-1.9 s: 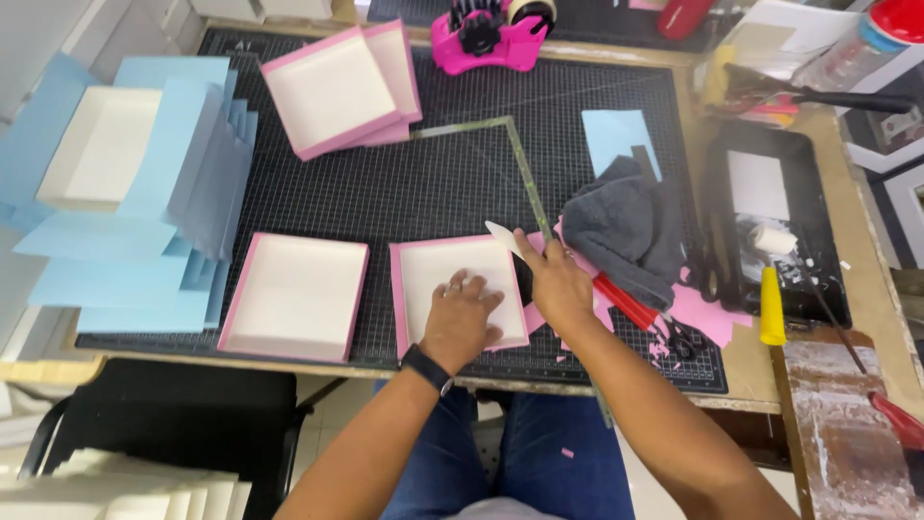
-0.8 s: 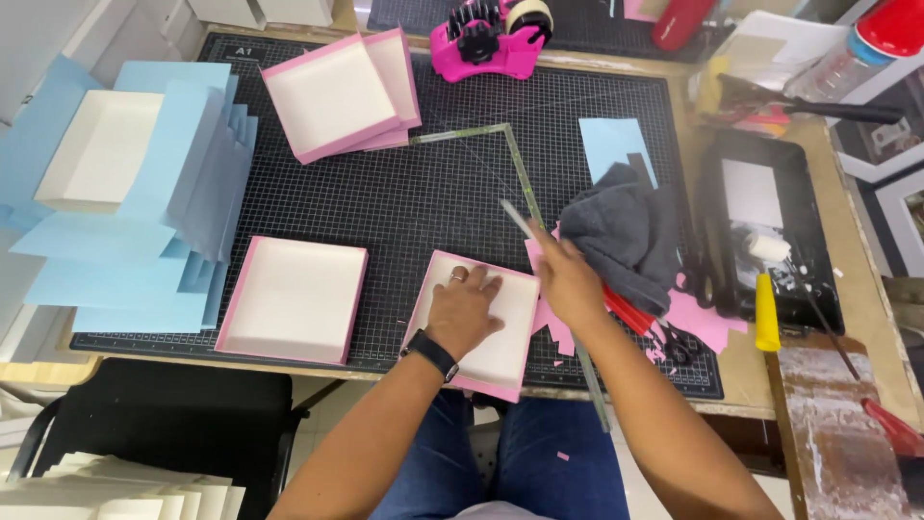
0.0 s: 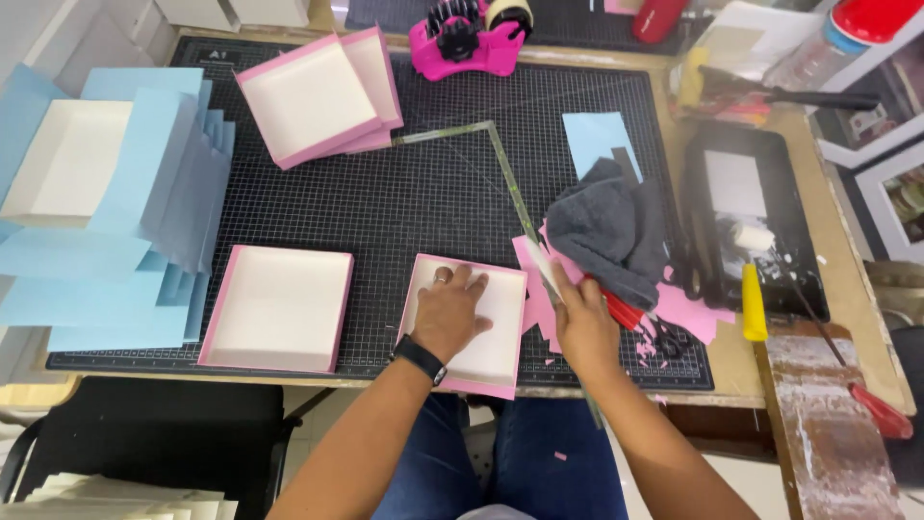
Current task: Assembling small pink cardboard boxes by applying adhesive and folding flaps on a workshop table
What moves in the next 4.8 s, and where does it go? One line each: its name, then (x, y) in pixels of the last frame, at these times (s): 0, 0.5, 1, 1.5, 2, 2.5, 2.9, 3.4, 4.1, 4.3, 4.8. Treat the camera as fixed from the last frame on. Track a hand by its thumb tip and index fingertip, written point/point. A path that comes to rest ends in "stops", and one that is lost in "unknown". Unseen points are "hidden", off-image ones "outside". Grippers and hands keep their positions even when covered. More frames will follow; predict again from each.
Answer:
pink cardboard box with white inside: (462, 324) (464, 320) (461, 309) (429, 284) (431, 283) (439, 301) (442, 300) (443, 311) (437, 323) stops
white bone folder: (546, 272) (549, 286) (566, 267) (522, 289) (495, 340) (583, 303) (591, 327) stops
glue roller with yellow handle: (751, 282) (751, 282) (751, 282) (751, 282) (751, 282) (751, 282) (751, 282) (768, 258) (765, 238) (775, 233) (531, 331)
left hand: (488, 325)/(483, 282) (489, 320)/(484, 280) (481, 371)/(474, 363) (490, 302)/(483, 295) (483, 270)/(482, 288) (479, 285)/(485, 274) (503, 300)/(497, 265) (501, 297)/(494, 261) (493, 306)/(483, 268) (495, 304)/(482, 265) (464, 225)/(469, 209)
right hand: (561, 308)/(553, 266) (552, 309)/(544, 283) (565, 284)/(569, 254) (528, 304)/(527, 300) (510, 356)/(508, 355) (589, 320)/(589, 283) (664, 288)/(679, 264) (786, 274)/(774, 258) (762, 255)/(772, 237) (772, 257)/(778, 231) (553, 369)/(542, 329)

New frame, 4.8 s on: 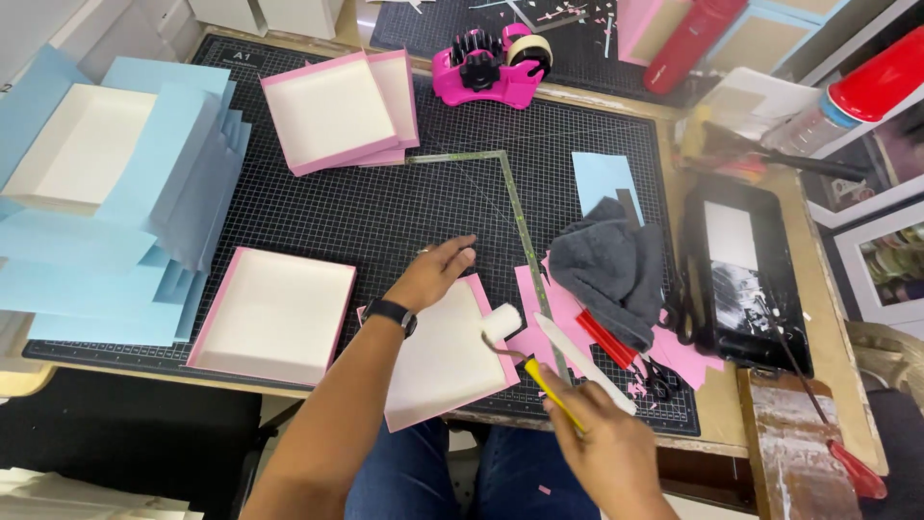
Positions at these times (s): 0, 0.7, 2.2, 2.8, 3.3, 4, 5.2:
glue roller with yellow handle: (531, 367) (508, 346) (509, 308) (498, 331) (513, 356) (546, 389) (590, 405)
left hand: (471, 253)/(475, 237) (455, 231)/(474, 242) (454, 226)/(461, 240) (456, 231)/(471, 236) stops
right hand: (550, 407)/(542, 366) (522, 373)/(511, 337) (521, 338)/(518, 307) (510, 365)/(506, 327) (528, 389)/(520, 350) (564, 426)/(547, 384) (610, 445)/(598, 402)

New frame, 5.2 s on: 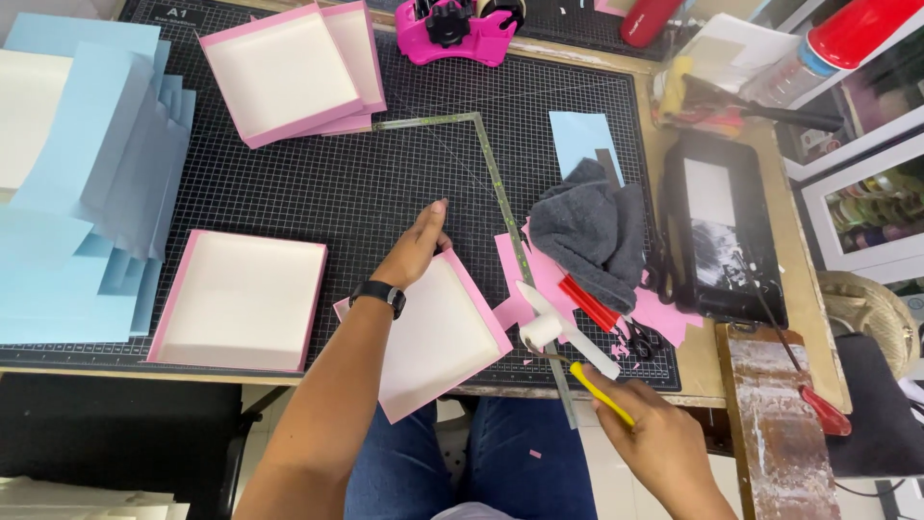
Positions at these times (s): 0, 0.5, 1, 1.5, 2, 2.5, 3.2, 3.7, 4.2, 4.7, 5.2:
pink cardboard box with white inside: (427, 335) (430, 335) (429, 335) (428, 335) (427, 333) (427, 333) (426, 330) (396, 304) stops
white bone folder: (570, 331) (570, 331) (570, 331) (570, 331) (570, 331) (570, 331) (577, 309) (568, 311) (500, 295) (511, 351) (519, 363)
glue roller with yellow handle: (579, 371) (576, 370) (551, 350) (510, 316) (704, 308) (736, 293) (734, 303) stops
left hand: (436, 204)/(447, 200) (437, 202)/(448, 198) (436, 203)/(447, 197) (438, 204)/(449, 198) (419, 189)/(442, 189) (581, 257)/(594, 249) (471, 411)/(478, 348) (490, 279)/(437, 276) (461, 307)/(445, 287) (439, 250)/(446, 291) (463, 292)/(443, 293)
right hand: (599, 408)/(586, 367) (597, 405)/(582, 365) (569, 384)/(557, 342) (528, 347)/(514, 313) (702, 349)/(711, 323) (710, 309)/(734, 298) (575, 324)/(577, 320) (565, 312)/(560, 303) (490, 292)/(484, 277) (504, 347)/(497, 327) (500, 347)/(486, 325)

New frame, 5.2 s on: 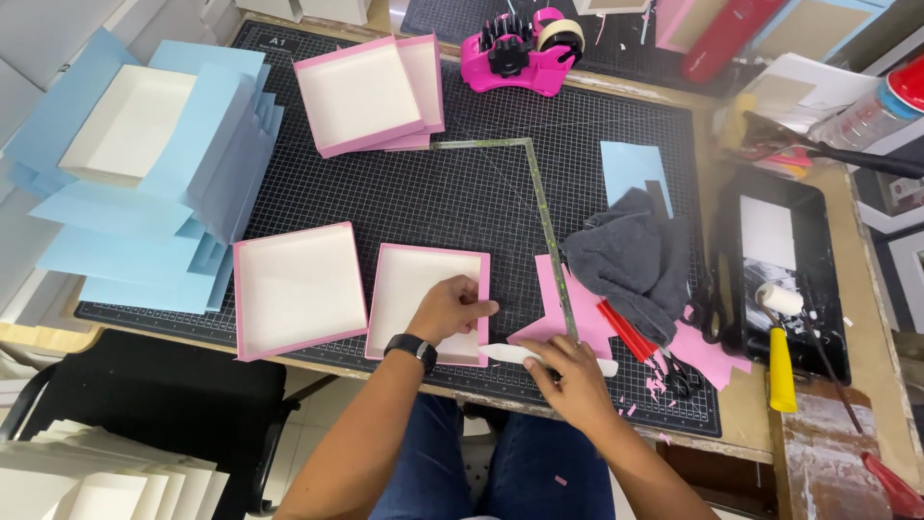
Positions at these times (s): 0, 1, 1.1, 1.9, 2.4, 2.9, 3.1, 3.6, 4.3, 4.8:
pink cardboard box with white inside: (429, 303) (433, 303) (433, 303) (433, 303) (433, 303) (430, 305) (442, 317) (478, 301) (470, 280) (470, 283)
white bone folder: (534, 358) (568, 310) (569, 330) stops
dark gray cloth: (628, 260) (628, 260) (628, 260) (635, 274) (616, 274) (610, 196) (609, 230) stops
left hand: (496, 306)/(478, 305) (470, 249)/(456, 269) (470, 248)/(460, 252) (646, 302)/(654, 299) (671, 311)/(650, 258) (490, 316)/(453, 239) (491, 361)/(505, 271) (465, 359)/(502, 296) (497, 344)/(491, 336) (496, 345)/(490, 335)
right hand: (527, 363)/(516, 340) (564, 325)/(564, 303) (586, 313)/(594, 288) (685, 281)/(678, 283) (656, 267)/(652, 259) (596, 221)/(625, 212) (543, 273)/(550, 263) (530, 315)/(533, 295) (521, 313)/(520, 307) (508, 344)/(500, 341)

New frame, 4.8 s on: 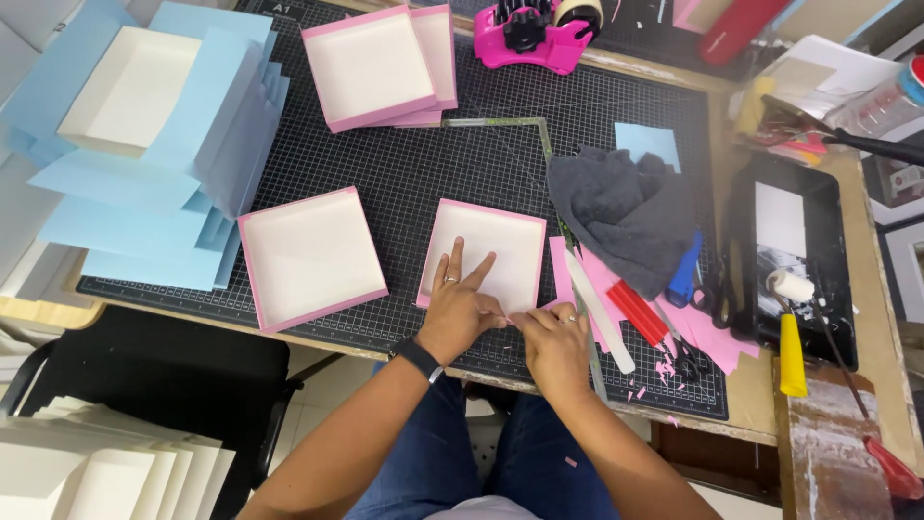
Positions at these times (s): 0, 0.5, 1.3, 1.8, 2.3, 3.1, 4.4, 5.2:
white bone folder: (599, 312) (599, 312) (599, 312) (599, 312) (599, 312) (595, 287) (601, 287) (590, 287)
left hand: (508, 325)/(503, 314) (489, 319)/(483, 307) (439, 310)/(432, 297) (430, 308)/(429, 294) (430, 307)/(424, 294) (472, 329)/(456, 326) (441, 288)/(400, 256) (446, 268)/(438, 251)
right hand: (522, 323)/(513, 320) (495, 320)/(495, 316) (441, 314)/(445, 307) (441, 311)/(440, 302) (527, 326)/(529, 319) (596, 314)/(607, 299) (593, 316)/(592, 273) (585, 322)/(596, 283)

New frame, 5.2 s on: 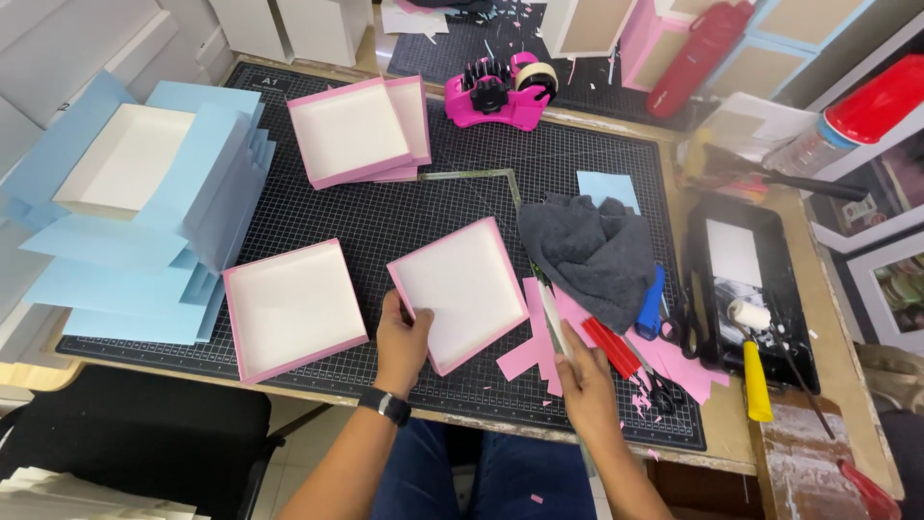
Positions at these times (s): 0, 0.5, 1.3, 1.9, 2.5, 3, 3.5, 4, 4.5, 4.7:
white bone folder: (554, 324) (487, 334) (487, 310) (495, 300) (462, 341) (443, 379) (446, 370) (448, 366) (445, 367) (445, 373)
left hand: (424, 313)/(416, 297) (416, 333)/(400, 298) (425, 342)/(398, 302) (422, 346)/(400, 301) (425, 322)/(402, 282) (418, 325)/(402, 276) stops
right hand: (560, 358)/(567, 321) (500, 366)/(494, 333) (496, 334)/(491, 326) (502, 315)/(494, 301) (487, 380)/(479, 366) (451, 407)/(440, 378) (456, 396)/(442, 381) (460, 386)/(444, 374) (463, 389)/(447, 376) (462, 401)/(451, 392)

